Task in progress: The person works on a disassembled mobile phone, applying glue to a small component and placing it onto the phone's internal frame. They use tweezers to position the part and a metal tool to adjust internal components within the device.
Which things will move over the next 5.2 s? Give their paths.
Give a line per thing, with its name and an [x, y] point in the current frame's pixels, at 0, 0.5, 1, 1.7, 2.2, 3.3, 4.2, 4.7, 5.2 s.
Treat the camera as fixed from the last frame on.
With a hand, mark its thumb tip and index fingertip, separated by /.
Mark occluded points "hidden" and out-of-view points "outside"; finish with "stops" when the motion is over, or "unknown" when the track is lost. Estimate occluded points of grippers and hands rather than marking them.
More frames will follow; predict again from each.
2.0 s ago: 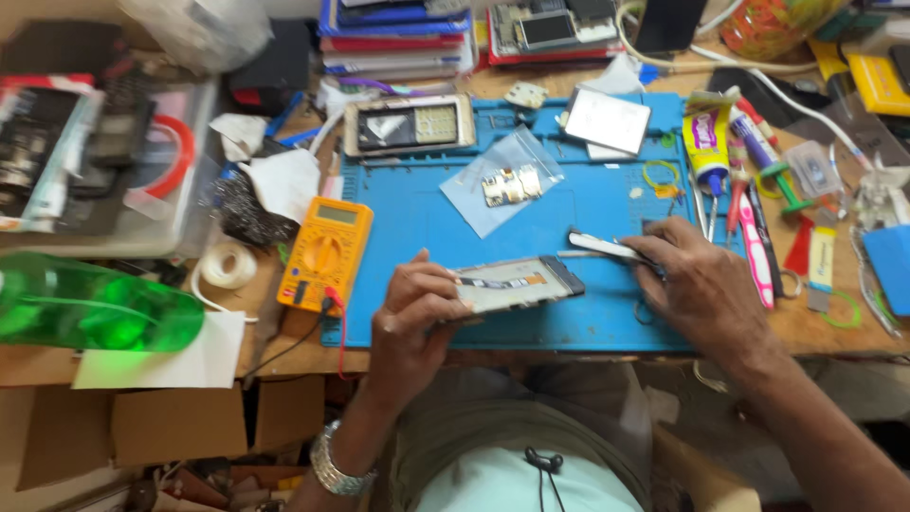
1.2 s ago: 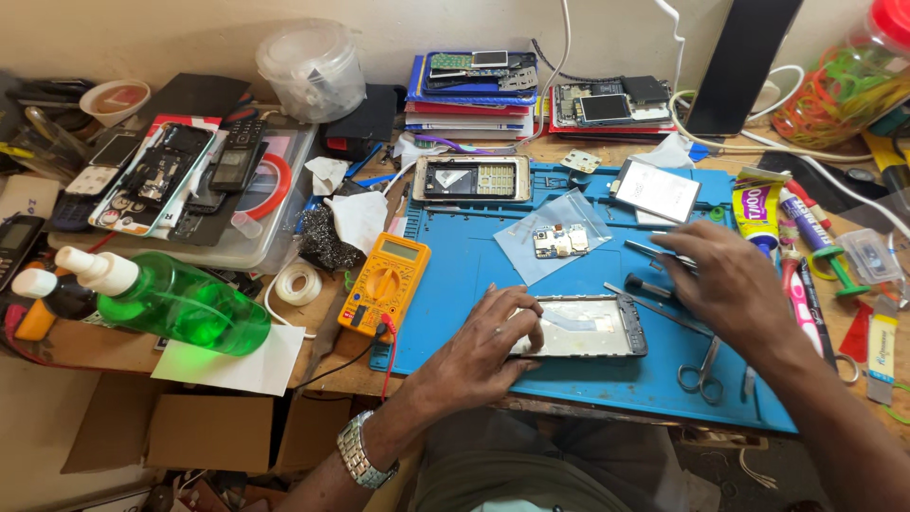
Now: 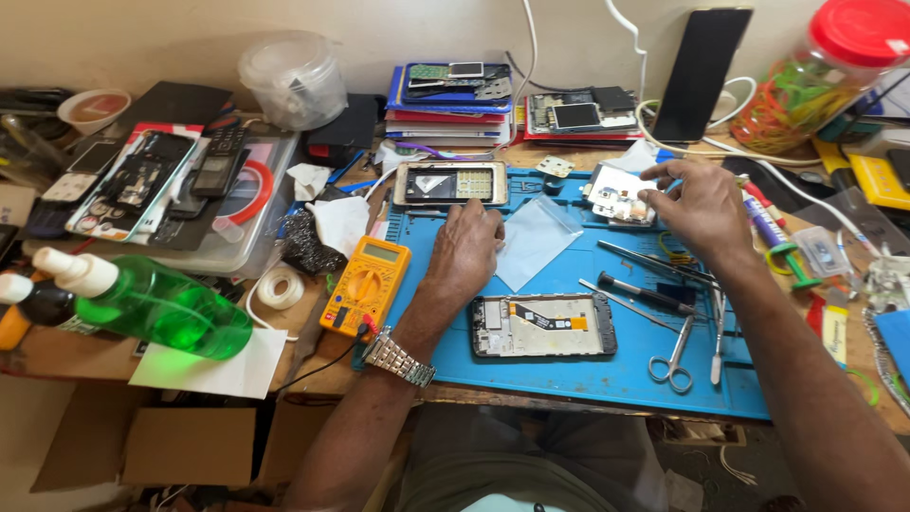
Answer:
clear plastic zip bag: [536, 240] [524, 247] [533, 251] [535, 232] [523, 217] [398, 199] [423, 221] stops
tiny thin dark component: hidden hidden hidden hidden hidden hidden [568, 251] [553, 243] [556, 228]
left hand: [494, 243]/[495, 234] [496, 250]/[487, 228] [496, 251]/[485, 230] [519, 212]/[519, 200] [532, 205]/[523, 170] [502, 183]/[492, 148] [563, 251]/[562, 240] [552, 234]/[548, 231] [543, 227]/[539, 234]
right hand: [643, 196]/[648, 175] [535, 228]/[511, 203] [530, 228]/[525, 220] [535, 213]/[529, 204] [552, 208]/[546, 203] [581, 266]/[580, 256] [579, 263]/[584, 265] [564, 241]/[567, 227] [578, 225]/[574, 216]

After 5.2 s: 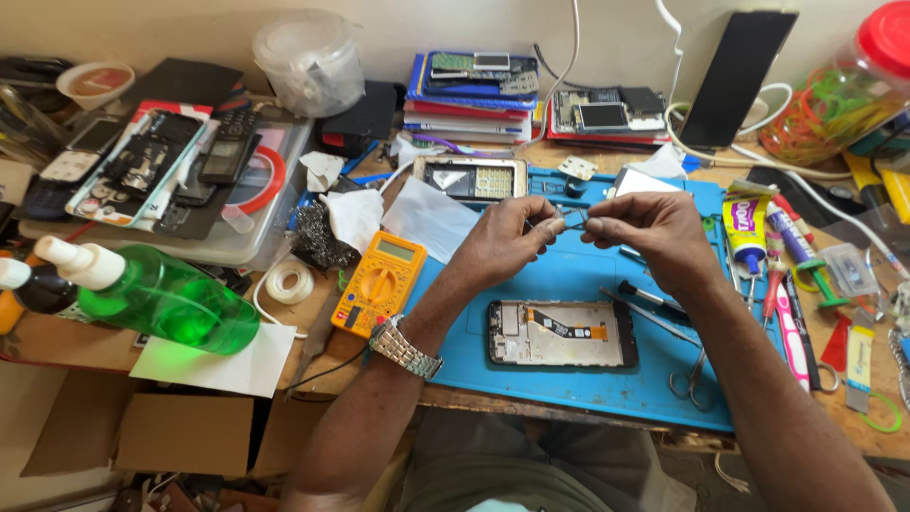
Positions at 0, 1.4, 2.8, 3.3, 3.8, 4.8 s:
smartphone internal frame with flex cable: [562, 334] [556, 326] [555, 322] [552, 308] [505, 319] [384, 312]
tiny thin dark component: [574, 226] [534, 359] [549, 355] [599, 344] [614, 345] hidden
left hand: [562, 225]/[556, 232] [507, 363]/[510, 335] [501, 350]/[502, 321] [505, 345]/[493, 281] [495, 379]/[446, 324] [354, 392]/[283, 352]
right hand: [597, 225]/[593, 215] [555, 374]/[552, 354] [567, 364]/[566, 344] [616, 352]/[619, 332] [627, 344]/[631, 332] [533, 305]/[532, 303]

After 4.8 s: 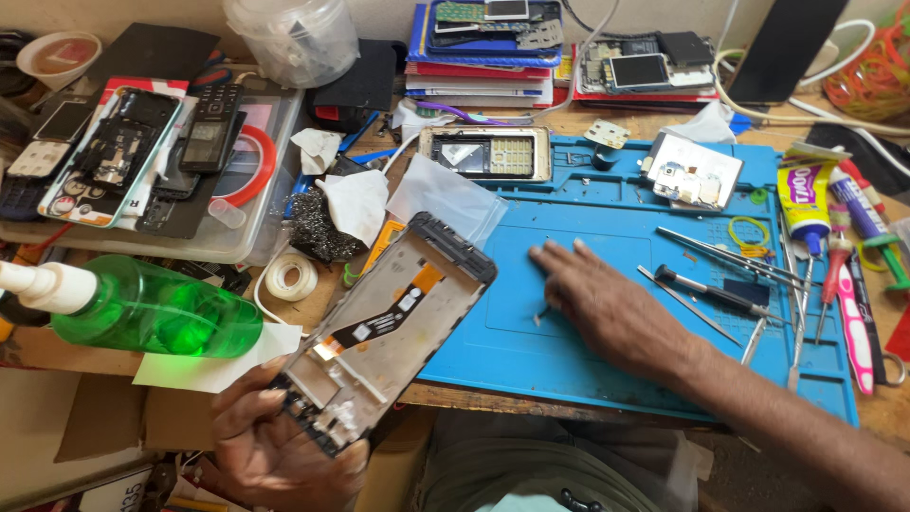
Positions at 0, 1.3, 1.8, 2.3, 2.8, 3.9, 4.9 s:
smartphone internal frame with flex cable: [384, 334] [584, 309] [579, 305] [568, 302] [552, 301] [560, 308] [565, 315]
tiny thin dark component: hidden [650, 353] [725, 354] [809, 355] hidden hidden hidden
flat metal pry tool: [688, 304] [688, 304] [688, 304] [688, 304] [691, 291] [723, 326] [672, 394]
left hand: [358, 433]/[275, 389] [574, 352]/[553, 320] [567, 372]/[560, 351] [597, 375]/[598, 327] [610, 374]/[597, 324] [605, 386]/[589, 325] [603, 388]/[588, 329]
right hand: [554, 298]/[552, 292] [676, 357]/[682, 352] [679, 359]/[679, 330] [829, 356]/[837, 338] [751, 345]/[748, 315] [698, 341]/[700, 339] [634, 366]/[626, 343]

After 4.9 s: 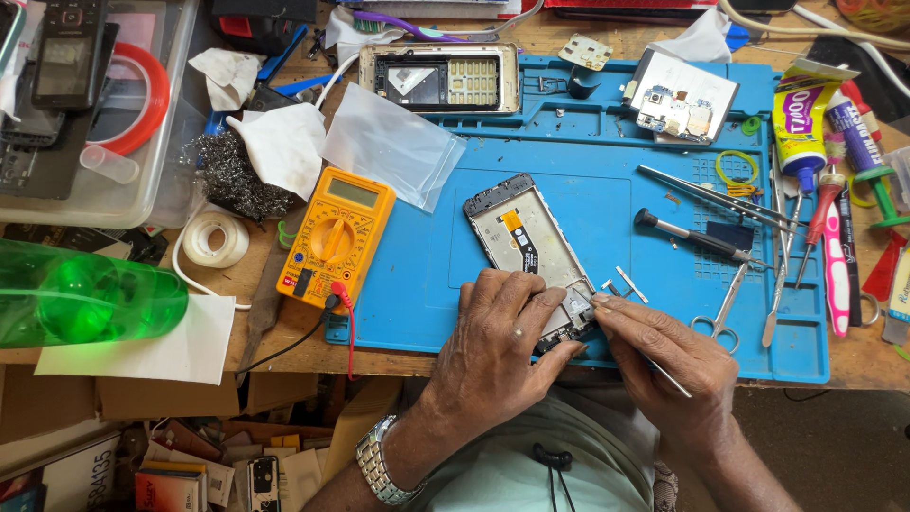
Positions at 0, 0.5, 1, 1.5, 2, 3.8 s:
smartphone internal frame with flex cable: [535, 263] [531, 263] [532, 261] [531, 262] [531, 259] [532, 233]
flat metal pry tool: [647, 356] [638, 353] [641, 351] [644, 342] [640, 345] [679, 234]
white wiping cloth: [282, 146] [282, 146] [282, 146] [282, 146] [282, 146] [135, 61]
left hand: [575, 357]/[561, 293] [574, 358]/[560, 294] [574, 357]/[561, 292] [575, 354]/[560, 292] [575, 353]/[561, 289] [44, 73]/[85, 70]
right hand: [609, 330]/[602, 308] [608, 330]/[599, 309] [607, 324]/[600, 307] [609, 322]/[606, 303] [608, 320]/[604, 304] [667, 256]/[671, 230]

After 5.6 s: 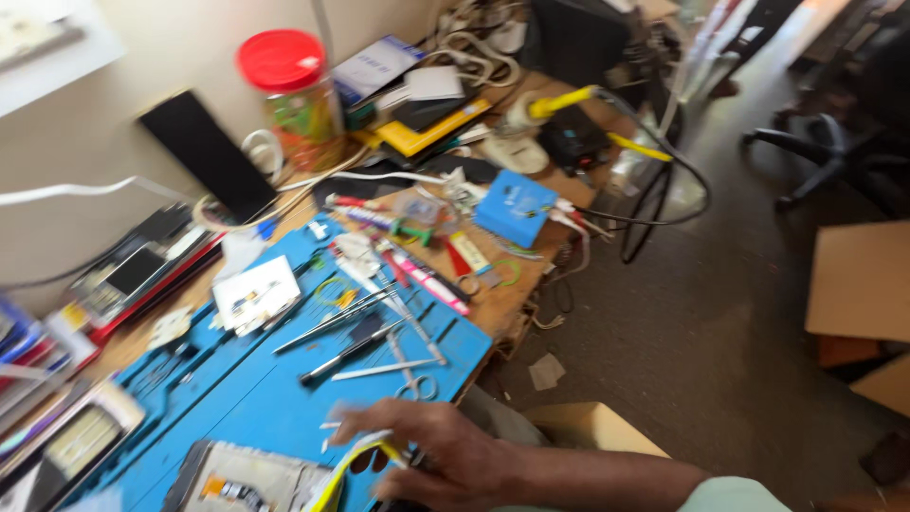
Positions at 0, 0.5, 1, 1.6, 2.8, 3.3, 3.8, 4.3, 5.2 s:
smartphone internal frame with flex cable: [256, 486] [256, 486] [256, 486] [256, 486] [267, 499] stops
yellow T-7000 glue tube: [355, 469] [353, 446] [330, 456] [315, 495] [261, 503] [257, 509] [265, 499] [261, 500] [244, 511]
blue glue cap: hidden hidden hidden [343, 494] outside stops
right hand: [368, 488]/[351, 431] [349, 458]/[325, 422] [348, 478]/[327, 430] [382, 471]/[365, 456] [338, 443]/[328, 430] [335, 448]/[326, 435] [340, 440]/[334, 428] [339, 437]/[333, 424] [329, 440]/[321, 429]

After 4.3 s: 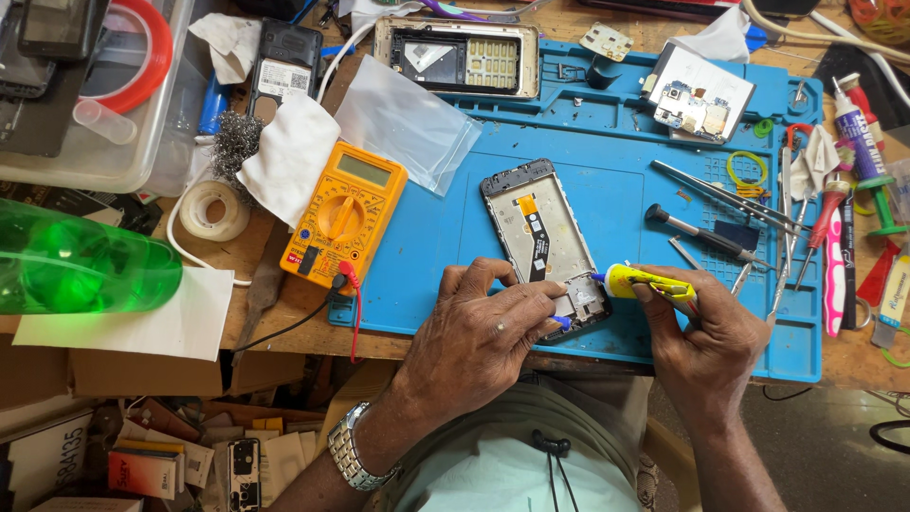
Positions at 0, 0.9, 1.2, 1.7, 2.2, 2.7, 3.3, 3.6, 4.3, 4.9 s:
yellow T-7000 glue tube: [648, 283] [649, 279] [645, 280] [636, 275] [648, 280] [628, 268] [627, 267] [630, 271] [637, 261] [637, 270]
right hand: [641, 284]/[651, 269] [641, 279]/[650, 264] [637, 280]/[646, 262] [634, 280]/[640, 258] [639, 279]/[650, 261] [625, 275]/[628, 249] [626, 272]/[627, 244] [625, 275]/[629, 248] [631, 268]/[631, 237] [633, 274]/[637, 244]

